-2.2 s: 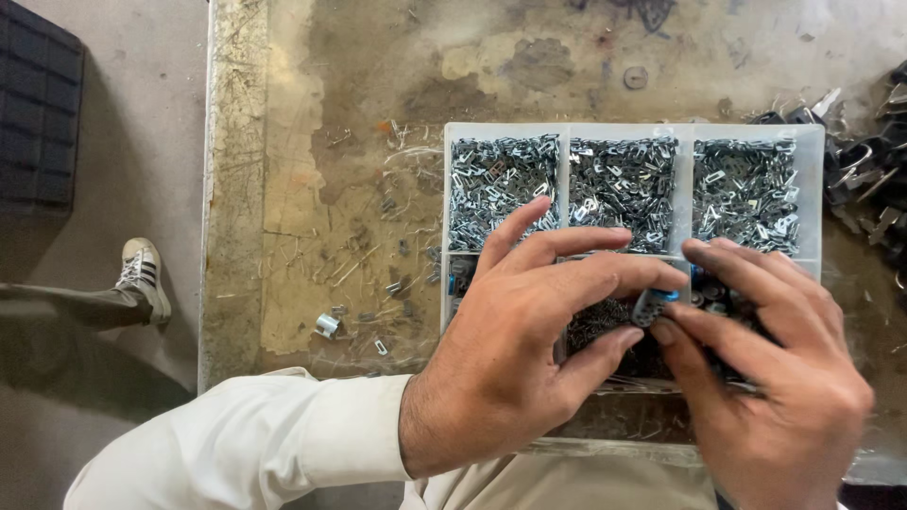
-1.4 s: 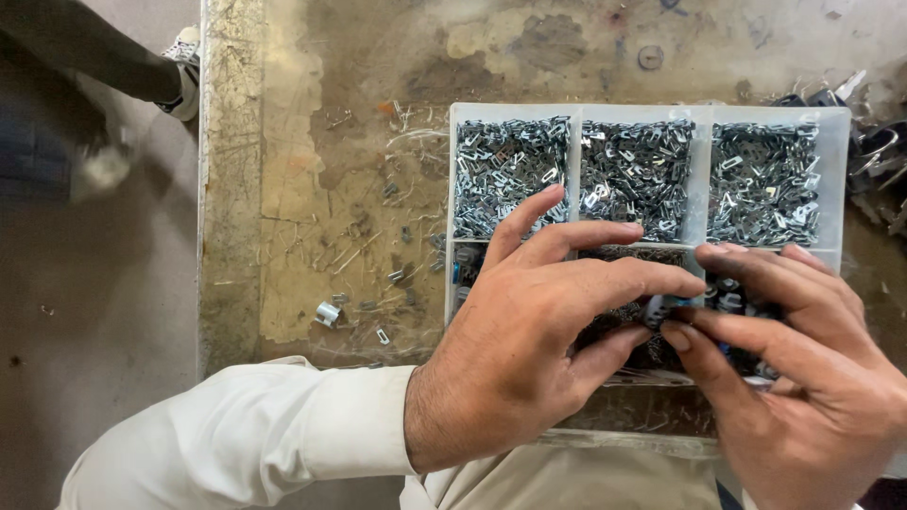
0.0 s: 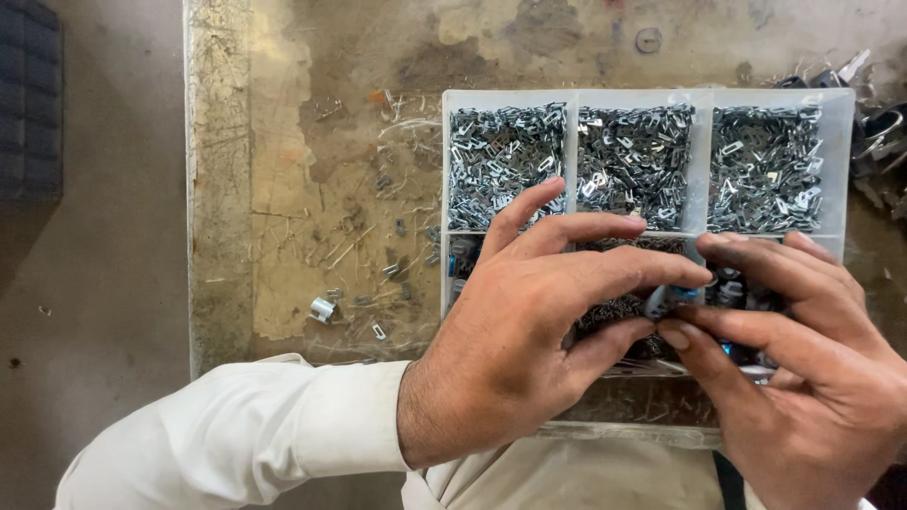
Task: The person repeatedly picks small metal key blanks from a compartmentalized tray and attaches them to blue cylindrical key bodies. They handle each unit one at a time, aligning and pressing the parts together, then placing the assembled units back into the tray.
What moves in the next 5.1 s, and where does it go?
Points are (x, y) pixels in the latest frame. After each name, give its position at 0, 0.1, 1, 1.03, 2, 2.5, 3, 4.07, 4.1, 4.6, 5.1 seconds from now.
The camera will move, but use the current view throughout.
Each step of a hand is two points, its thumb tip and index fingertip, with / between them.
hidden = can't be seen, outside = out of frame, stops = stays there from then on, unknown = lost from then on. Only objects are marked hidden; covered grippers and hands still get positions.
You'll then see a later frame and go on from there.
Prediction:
grey lock cylinder with blue cap: (666, 300) (668, 289) (670, 308) (670, 308) (672, 313) (673, 312) (670, 293) (675, 312) (676, 311) (679, 299) (681, 314)
left hand: (646, 336)/(698, 277) (639, 327)/(695, 256) (651, 344)/(689, 278) (651, 345)/(690, 279) (651, 356)/(696, 283) (655, 356)/(694, 281) (652, 332)/(692, 257) (659, 355)/(691, 273) (658, 355)/(691, 272) (653, 332)/(703, 263) (658, 348)/(702, 283)
right hand: (666, 323)/(693, 292) (667, 319)/(688, 285) (709, 319)/(715, 311) (708, 319)/(714, 310) (702, 321)/(714, 320) (695, 324)/(714, 322) (675, 332)/(689, 293) (700, 320)/(712, 311) (700, 320)/(712, 310) (695, 326)/(712, 300) (700, 331)/(708, 307)

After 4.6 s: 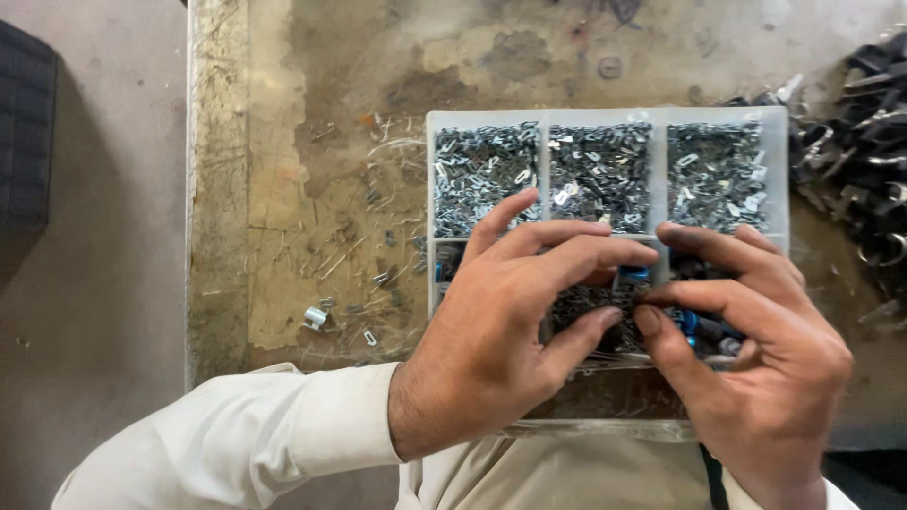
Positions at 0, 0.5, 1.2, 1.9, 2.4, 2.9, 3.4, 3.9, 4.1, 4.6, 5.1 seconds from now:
grey lock cylinder with blue cap: (629, 286) (632, 300) (636, 303) (619, 278) (563, 473) (550, 448) (580, 465) (598, 485) (601, 478) (555, 441) (412, 435)
black-headed keys on a ring: hidden hidden hidden hidden hidden hidden outside (724, 322) (719, 326) (708, 333) (708, 333)
left hand: (611, 319)/(646, 253) (615, 333)/(646, 270) (623, 337)/(657, 269) (605, 318)/(635, 243) (560, 483)/(573, 427) (593, 446)/(596, 416) (575, 489)/(576, 432) outside/(598, 458) outside/(600, 450) (562, 477)/(547, 412) (423, 462)/(405, 404)
right hand: (649, 314)/(662, 290) (651, 316)/(657, 296) (643, 320)/(653, 302) (684, 313)/(698, 271) (878, 115)/(899, 98) (826, 153)/(847, 134) outside (724, 345)/(737, 311) (721, 346)/(741, 314) (600, 457)/(602, 432) (460, 432)/(432, 388)

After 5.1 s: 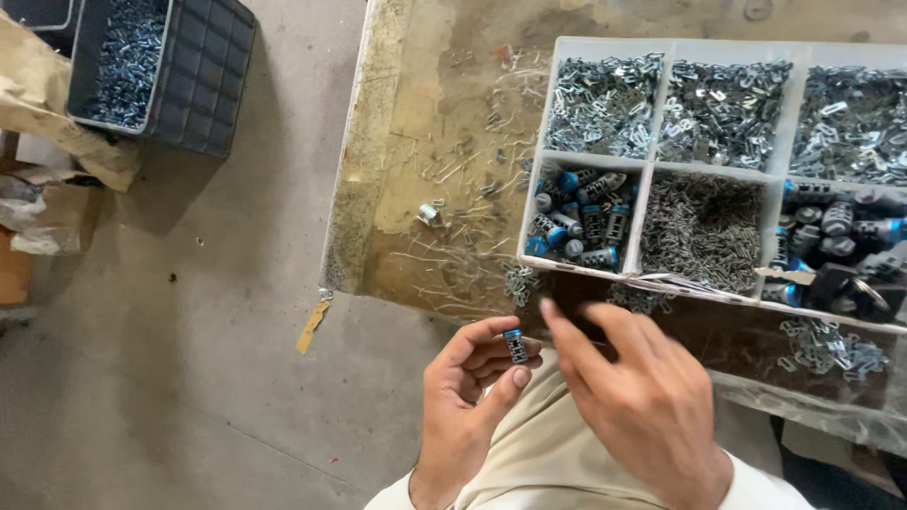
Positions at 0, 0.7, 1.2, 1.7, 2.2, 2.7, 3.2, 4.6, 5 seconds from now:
grey lock cylinder with blue cap: (516, 347) (612, 383) (653, 402) (660, 408) (679, 413) (679, 411) (676, 414) (617, 390) (640, 393)
left hand: (522, 370)/(513, 321) (619, 414)/(609, 354) (651, 436)/(657, 372) (664, 439)/(662, 386) (682, 443)/(681, 389) (684, 444)/(682, 386) (674, 444)/(680, 383) (623, 421)/(615, 363) (645, 424)/(641, 364)
right hand: (564, 347)/(549, 296) (650, 404)/(661, 380) (672, 411)/(680, 389) (782, 398)/(804, 376) (775, 404)/(798, 383) (716, 438)/(732, 418) (693, 428)/(706, 408) (644, 404)/(658, 381) (671, 413)/(685, 393)

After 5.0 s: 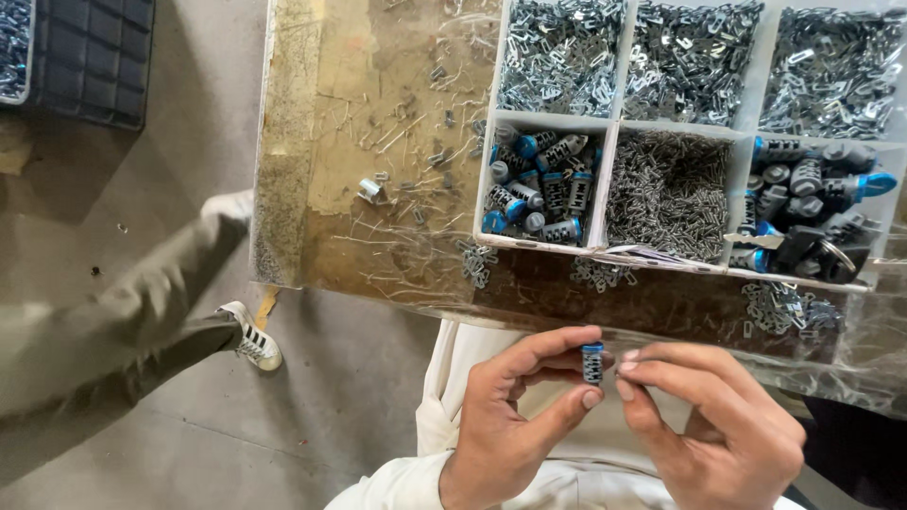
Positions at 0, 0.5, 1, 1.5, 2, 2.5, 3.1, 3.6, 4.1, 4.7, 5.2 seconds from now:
grey lock cylinder with blue cap: (592, 364) (605, 368) (617, 365) (631, 371) (647, 377) (646, 378) (593, 354) (611, 368) (619, 370) (611, 367) (603, 370)
left hand: (598, 398)/(592, 333) (610, 400)/(606, 332) (618, 401)/(615, 338) (632, 408)/(627, 347) (649, 410)/(645, 347) (643, 410)/(646, 345) (601, 389)/(592, 326) (615, 402)/(609, 337) (618, 402)/(619, 337) (608, 400)/(611, 338) (596, 406)/(599, 344)
right hand: (626, 379)/(639, 358) (625, 385)/(635, 360) (653, 378)/(654, 354) (737, 361)/(760, 338) (672, 397)/(689, 369) (658, 390)/(674, 374) (641, 331)/(647, 297) (634, 382)/(649, 361) (641, 390)/(653, 374) (737, 406)/(732, 370) (727, 385)/(738, 343)

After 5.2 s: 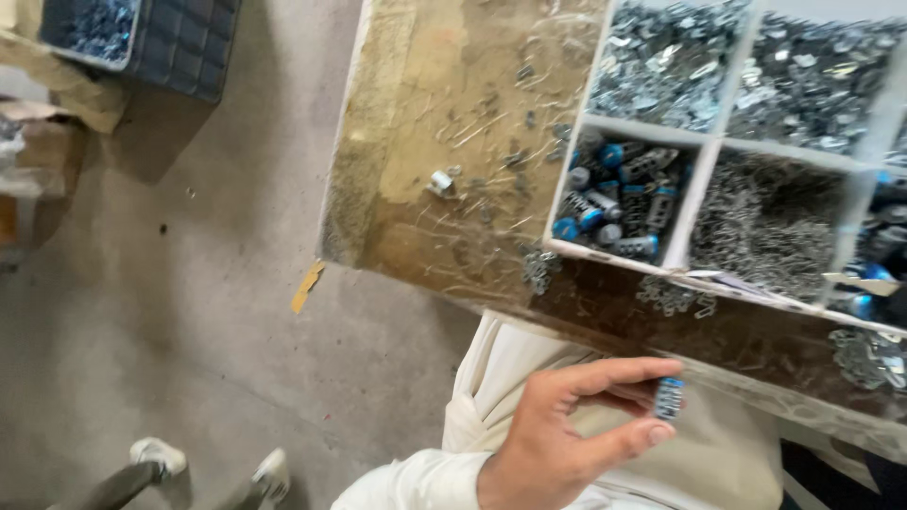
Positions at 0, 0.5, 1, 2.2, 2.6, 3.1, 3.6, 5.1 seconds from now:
grey lock cylinder with blue cap: (667, 398) (559, 346) (527, 330) (667, 386) (687, 404) (686, 431) (679, 422) hidden
black-headed keys on a ring: (893, 289) (893, 289) (893, 289) (893, 289) (893, 289) outside (751, 432) hidden
left hand: (656, 434)/(665, 370) (568, 375)/(554, 314) (535, 359)/(524, 301) (662, 418)/(669, 349) (672, 425)/(688, 371) (686, 452)/(682, 410) (676, 441)/(675, 406) (736, 420)/(742, 371)
right hand: (800, 436)/(819, 393) (615, 386)/(623, 335) (581, 329)/(568, 277) (689, 410)/(698, 388) (710, 412)/(721, 380) outside (790, 427)/(779, 403) (744, 392)/(762, 345)

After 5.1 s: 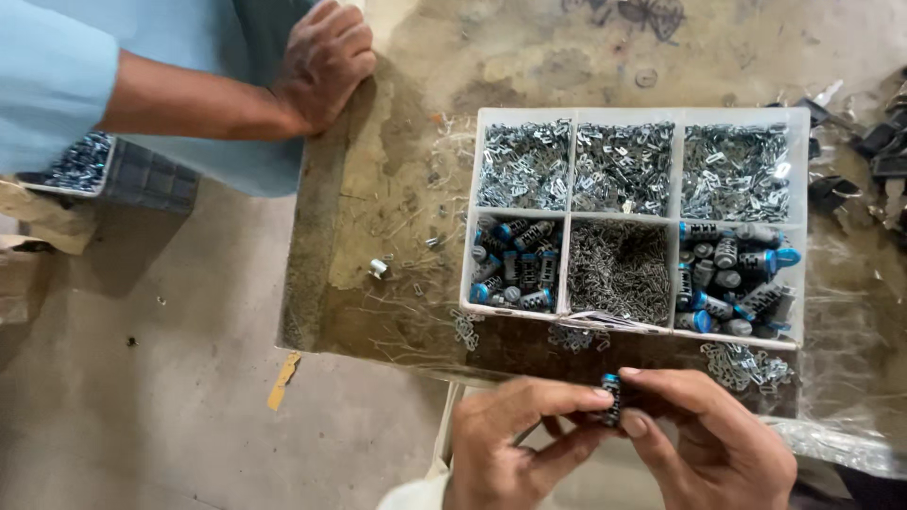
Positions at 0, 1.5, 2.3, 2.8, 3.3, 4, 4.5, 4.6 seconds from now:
grey lock cylinder with blue cap: (609, 399) (651, 240) (651, 243) stops
left hand: (611, 434)/(604, 392) (643, 269)/(661, 215) (637, 275)/(662, 222) (637, 280)/(664, 224) (640, 280)/(662, 219) (637, 283)/(664, 226) stops
right hand: (639, 415)/(644, 373) (689, 278)/(698, 265) (687, 288)/(702, 274) (691, 296)/(704, 276) (677, 290)/(688, 266) (701, 295)/(710, 277) (694, 302)/(702, 285) (693, 300)/(703, 284)

